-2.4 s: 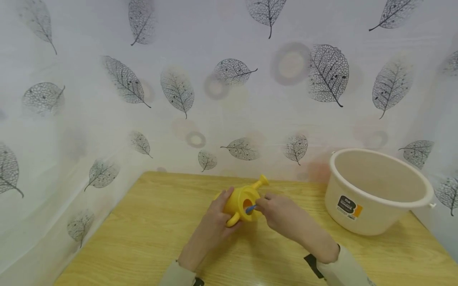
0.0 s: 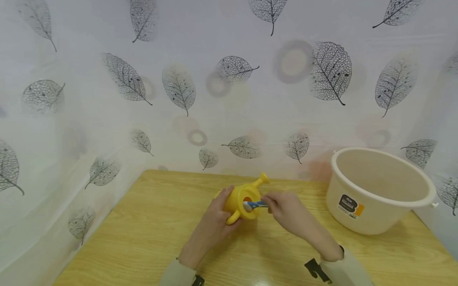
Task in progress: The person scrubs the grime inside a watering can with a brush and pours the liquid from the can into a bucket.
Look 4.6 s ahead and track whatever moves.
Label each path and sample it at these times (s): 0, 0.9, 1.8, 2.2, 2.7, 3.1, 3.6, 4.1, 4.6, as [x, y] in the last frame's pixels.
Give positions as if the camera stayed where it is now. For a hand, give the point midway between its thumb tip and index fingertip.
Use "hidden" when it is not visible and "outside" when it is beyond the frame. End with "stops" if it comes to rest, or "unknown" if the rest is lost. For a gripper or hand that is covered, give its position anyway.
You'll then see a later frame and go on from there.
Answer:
right hand: [262, 204] [260, 205] [257, 207] [262, 205] [264, 206] [261, 206] [253, 207] stops

